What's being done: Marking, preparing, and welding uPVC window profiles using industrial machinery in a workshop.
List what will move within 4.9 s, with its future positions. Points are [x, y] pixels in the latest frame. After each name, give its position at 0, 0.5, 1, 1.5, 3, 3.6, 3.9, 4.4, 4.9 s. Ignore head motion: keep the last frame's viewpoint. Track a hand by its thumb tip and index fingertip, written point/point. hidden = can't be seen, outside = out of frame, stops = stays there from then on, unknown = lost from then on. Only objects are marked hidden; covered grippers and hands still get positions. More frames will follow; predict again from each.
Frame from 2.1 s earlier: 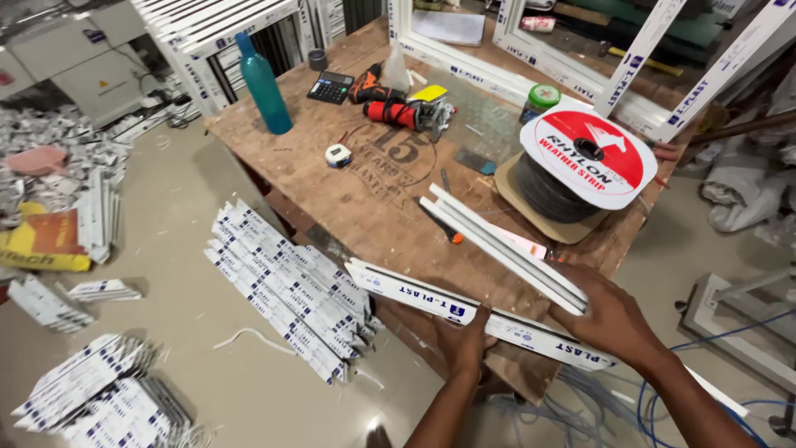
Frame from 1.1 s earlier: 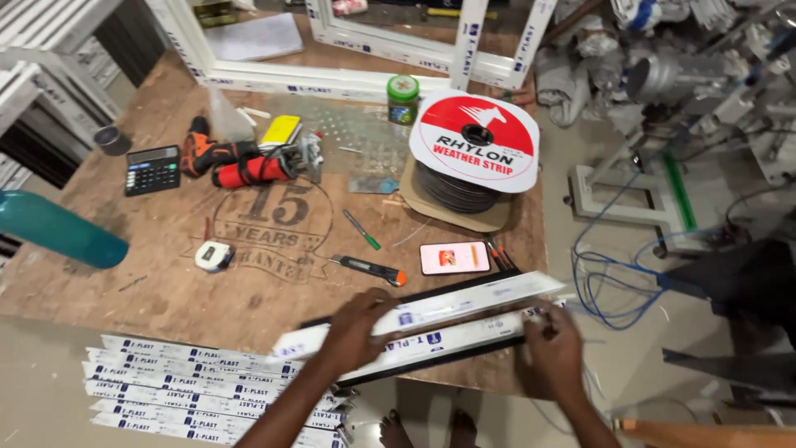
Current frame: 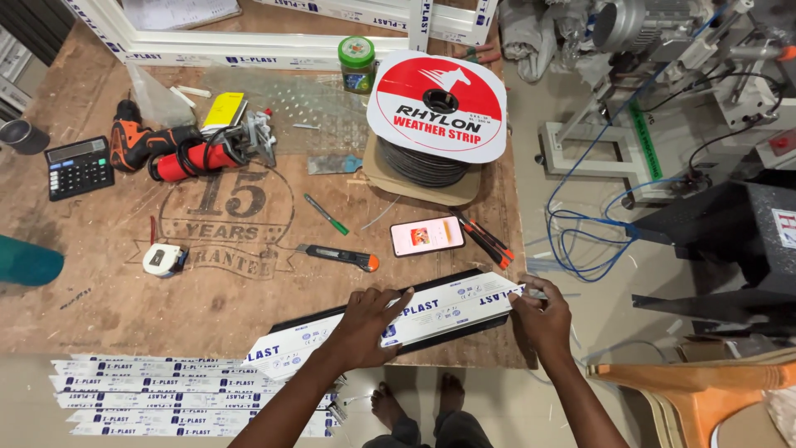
white I-PLAST uPVC profile: [404, 331] [386, 337] stops
white tape measure: [163, 259] [163, 259] [148, 257] [169, 266] [332, 368] [260, 369] [217, 365] [215, 359] [210, 363]
green marker pen: [326, 214] [326, 214] [311, 204] [318, 221] [417, 361] [543, 294] [543, 281] [553, 280] [443, 317]
left hand: [395, 352]/[408, 290] [383, 357]/[404, 292] [192, 273]/[185, 241] [178, 269]/[158, 252] [342, 365]/[330, 333] [279, 370]/[273, 358] [238, 368]/[236, 358] [222, 367]/[238, 354] [219, 364]/[240, 353]
right hand: [513, 298]/[526, 280] [500, 284]/[519, 263] [322, 233]/[315, 223] [315, 232]/[301, 219] [379, 358]/[382, 347] [533, 290]/[530, 278] [524, 281]/[529, 273] [531, 277]/[536, 272] [415, 326]/[414, 316]

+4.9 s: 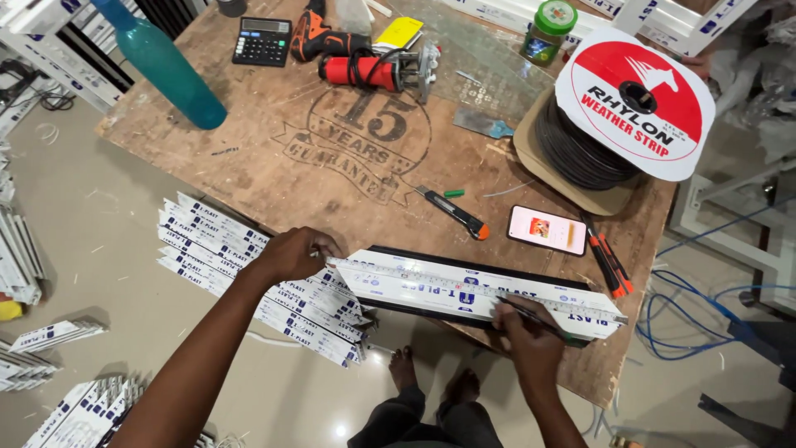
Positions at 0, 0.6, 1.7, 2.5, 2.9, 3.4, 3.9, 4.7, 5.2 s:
white tape measure: [316, 253] [317, 254] [320, 245] [337, 244] [364, 224] [349, 176] stops
green marker pen: [529, 315] [519, 308] [517, 304] [528, 314] [536, 327] [568, 318] [553, 223] [502, 200] [462, 208]
green pen cap: [454, 193] [454, 193] [454, 193] [454, 193] [454, 193] [454, 193] [493, 194] hidden hidden
left hand: [320, 257]/[338, 257] [321, 259]/[337, 258] [331, 255]/[338, 250] [346, 255]/[354, 248] [376, 224]/[383, 223] [445, 184]/[448, 175] [494, 201]/[496, 191] [472, 223]/[476, 206] [438, 372]/[419, 353]
right hand: [507, 309]/[508, 299] [492, 305]/[494, 297] [491, 300]/[493, 293] [502, 305]/[504, 294] [522, 314]/[518, 297] [543, 307]/[541, 303] [535, 218]/[531, 212] [485, 203]/[488, 209] [378, 236]/[371, 217]

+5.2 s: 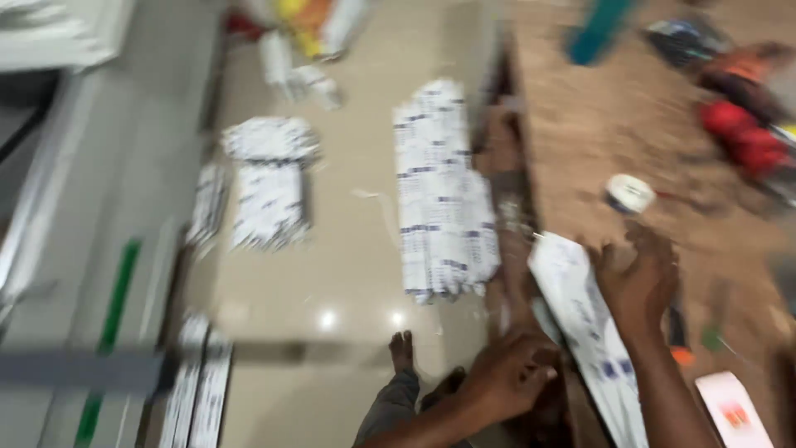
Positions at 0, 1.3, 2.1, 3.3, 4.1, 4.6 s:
left hand: [550, 375]/[552, 348] outside outside outside outside unknown
right hand: [610, 251]/[627, 235] outside outside outside outside outside

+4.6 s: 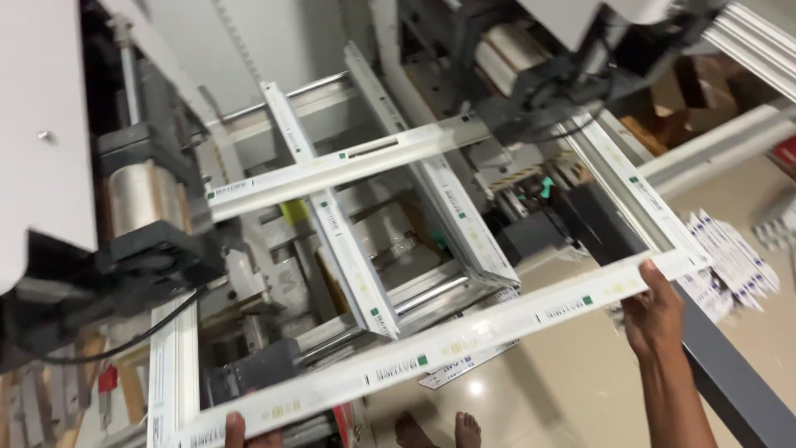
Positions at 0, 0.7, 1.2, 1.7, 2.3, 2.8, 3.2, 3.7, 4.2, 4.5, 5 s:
welded white window frame: [417, 274] [580, 430] outside outside outside outside outside outside outside outside hidden
right hand: [646, 267]/[640, 261] outside outside outside outside outside outside outside outside outside outside

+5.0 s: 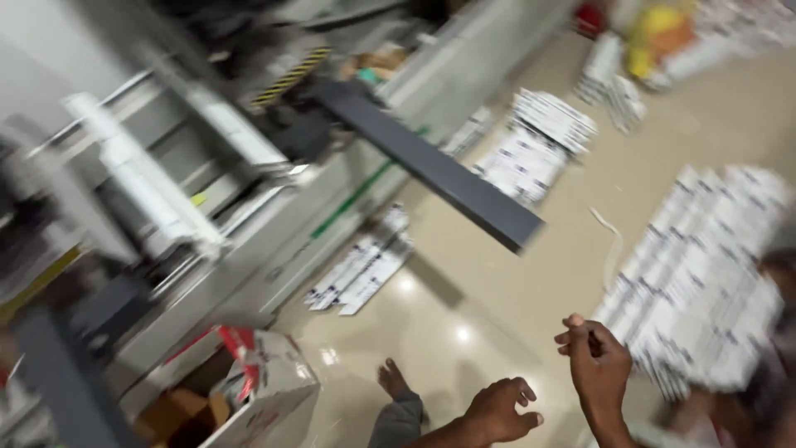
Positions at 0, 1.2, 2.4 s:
short white BAYDEE profile: [155, 193] [155, 193] [125, 181]
left hand: [538, 421]/[526, 400] [224, 238]/[218, 238] [124, 203]/[154, 215]
right hand: [574, 320]/[566, 325] [227, 218]/[235, 212] [133, 215]/[143, 182]

